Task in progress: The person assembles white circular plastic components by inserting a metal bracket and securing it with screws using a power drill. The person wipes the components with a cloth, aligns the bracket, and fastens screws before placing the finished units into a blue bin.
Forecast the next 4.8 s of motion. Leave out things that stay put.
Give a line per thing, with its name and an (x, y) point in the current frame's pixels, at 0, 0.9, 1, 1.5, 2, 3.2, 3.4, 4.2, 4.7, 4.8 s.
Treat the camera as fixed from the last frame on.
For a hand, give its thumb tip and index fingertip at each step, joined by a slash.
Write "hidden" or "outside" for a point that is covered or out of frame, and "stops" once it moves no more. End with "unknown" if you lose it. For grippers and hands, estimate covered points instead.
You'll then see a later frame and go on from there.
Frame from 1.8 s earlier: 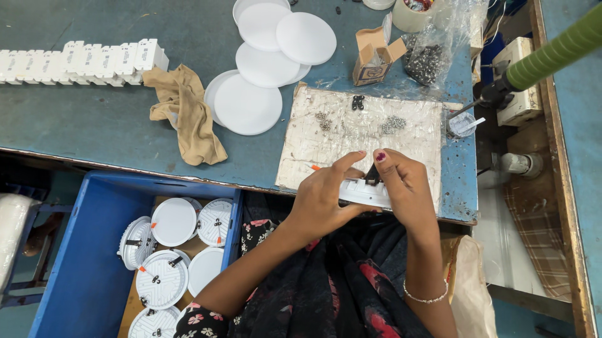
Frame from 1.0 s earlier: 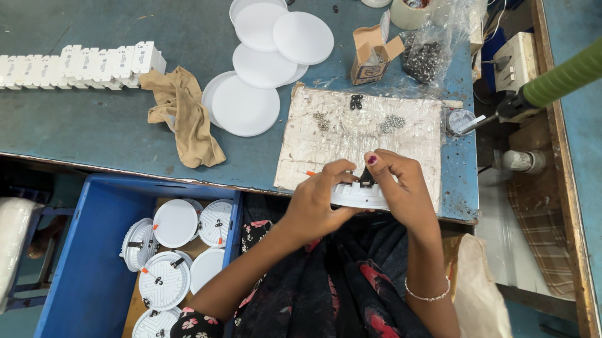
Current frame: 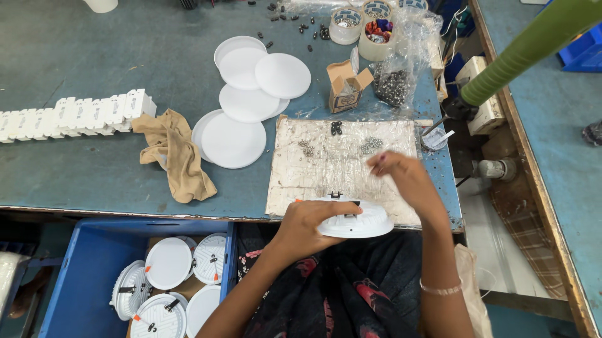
green electric screwdriver: (517, 54) (517, 54) (517, 54) (517, 54) (517, 54) (544, 193) (536, 234) (519, 218) (514, 208) (509, 206)
left hand: (350, 234)/(357, 209) (346, 231)/(353, 209) (347, 230)/(354, 208) (356, 224)/(360, 201) (362, 225)/(367, 201) (355, 223)/(353, 198) (356, 223)/(356, 199) stops
right hand: (380, 160)/(371, 165) (381, 151)/(379, 151) (386, 183)/(382, 181) (364, 224)/(359, 220) (370, 219)/(374, 216) outside/(555, 164) outside/(561, 202) outside/(542, 189) outside/(535, 165) outside/(528, 175)

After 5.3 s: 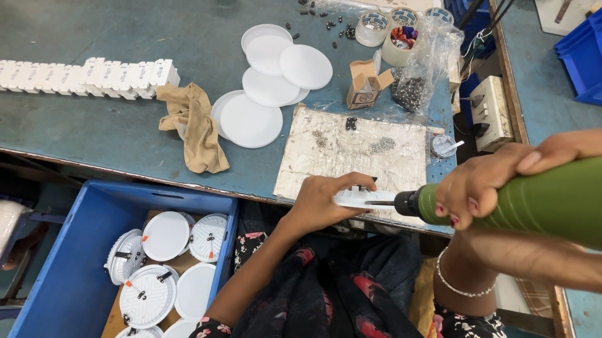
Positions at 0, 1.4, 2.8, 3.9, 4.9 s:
white round light fixture with black clips: (360, 198) (360, 183) (352, 196) (352, 205) (350, 213)
green electric screwdriver: (517, 200) (507, 76) stops
left hand: (370, 211)/(372, 188) (325, 174)/(316, 149) (345, 208)/(355, 184) (350, 217)/(363, 196) (348, 232)/(375, 226)
right hand: (579, 214)/(495, 199) (385, 203)/(390, 185) (374, 212)/(364, 186) (366, 184)/(366, 202) (370, 147)/(375, 148)

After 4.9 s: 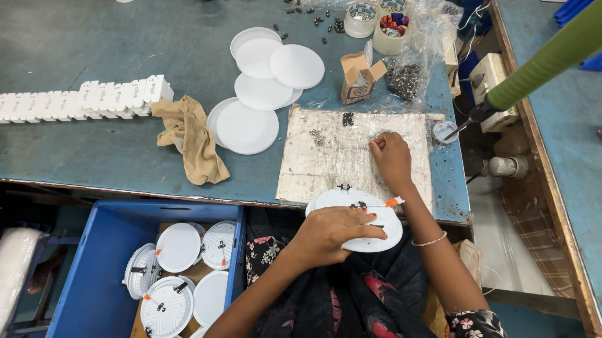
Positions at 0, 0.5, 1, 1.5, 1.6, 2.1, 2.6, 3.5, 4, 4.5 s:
white round light fixture with black clips: (355, 220) (355, 209) (357, 208) (359, 205) (359, 204) (359, 206) (365, 206) (358, 204) stops
green electric screwdriver: (541, 64) (541, 64) (541, 64) (541, 64) (541, 64) (541, 64) (541, 64) (524, 123) (501, 225) (486, 214)
left hand: (355, 239)/(381, 232) (353, 222)/(368, 209) (368, 220)/(383, 201) (371, 214)/(385, 193) (371, 214)/(384, 193) (369, 212)/(382, 192) (369, 217)/(382, 195) (362, 215)/(375, 194) (366, 220)/(377, 198) (363, 220)/(378, 198)
right hand: (372, 145)/(377, 146) (401, 200)/(396, 196) (382, 222)/(377, 221) (381, 215)/(379, 215) (382, 215)/(380, 214) (378, 211)/(382, 212) (564, 79)/(573, 79) outside/(527, 111) outside/(558, 186) outside/(538, 174)

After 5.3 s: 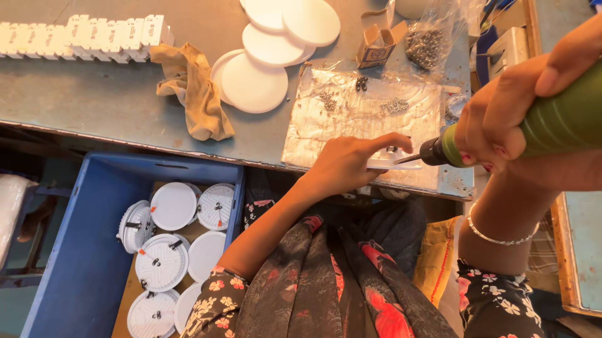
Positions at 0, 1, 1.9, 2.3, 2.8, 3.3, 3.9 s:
white round light fixture with black clips: (384, 161) (382, 157) (380, 161) (374, 154) (352, 195) (306, 170) (135, 196)
green electric screwdriver: (531, 127) (582, 95) outside outside (581, 129) hidden hidden
left hand: (387, 173)/(407, 145) (382, 169)/(401, 141) (379, 172)/(406, 145) (379, 167)/(389, 141) (340, 218)/(365, 215) (285, 189)/(276, 163) (92, 221)/(109, 202)
right hand: outside/(548, 83) outside/(569, 109) outside/(571, 96) outside/(587, 89) outside/(587, 84) (473, 163)/(469, 160) (410, 148)/(407, 146)

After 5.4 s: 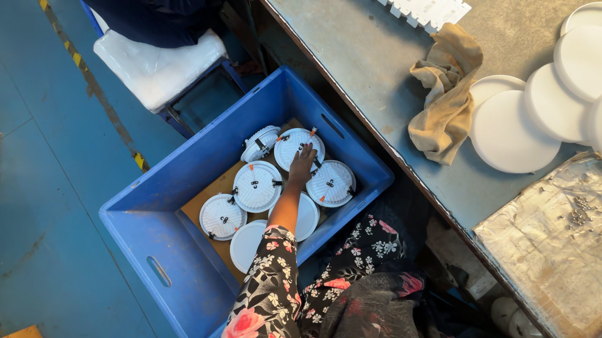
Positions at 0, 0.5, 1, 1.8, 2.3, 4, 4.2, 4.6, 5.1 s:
white round light fixture with black clips: (299, 150) (295, 151) (315, 161) stops
white plastic diffuser disc: (595, 127) (595, 127) (595, 127) (595, 127) (595, 127) (595, 127) (595, 127) (595, 127) outside
left hand: (308, 170)/(317, 149) (310, 160)/(312, 138) (423, 168)/(419, 151) outside outside unknown

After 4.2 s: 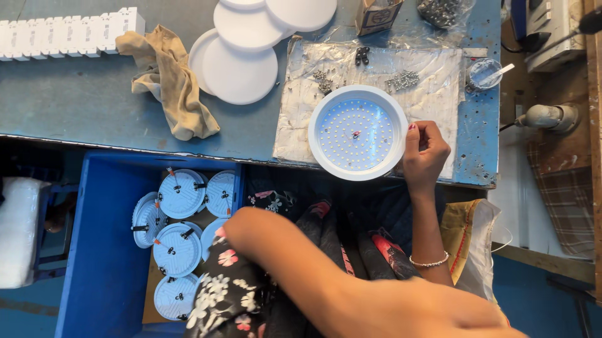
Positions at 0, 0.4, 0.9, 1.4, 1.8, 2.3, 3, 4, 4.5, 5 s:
white round LED housing: (357, 132) (357, 132) (357, 132) (357, 132) (357, 132) (357, 132) (357, 132) (383, 152) (386, 165) (385, 166)
white plastic diffuser disc: (301, 9) (301, 9) outside (328, 31) (363, 161) (382, 173) (416, 174) (379, 193) (372, 192) (376, 189)
right hand: (414, 126)/(410, 130) (410, 126)/(406, 129) (409, 120)/(406, 123) (414, 119)/(419, 111) (411, 173)/(405, 158) (422, 198)/(424, 179) (447, 210)/(452, 199) (419, 223)/(416, 211) (405, 218)/(400, 207) (407, 212)/(403, 201)

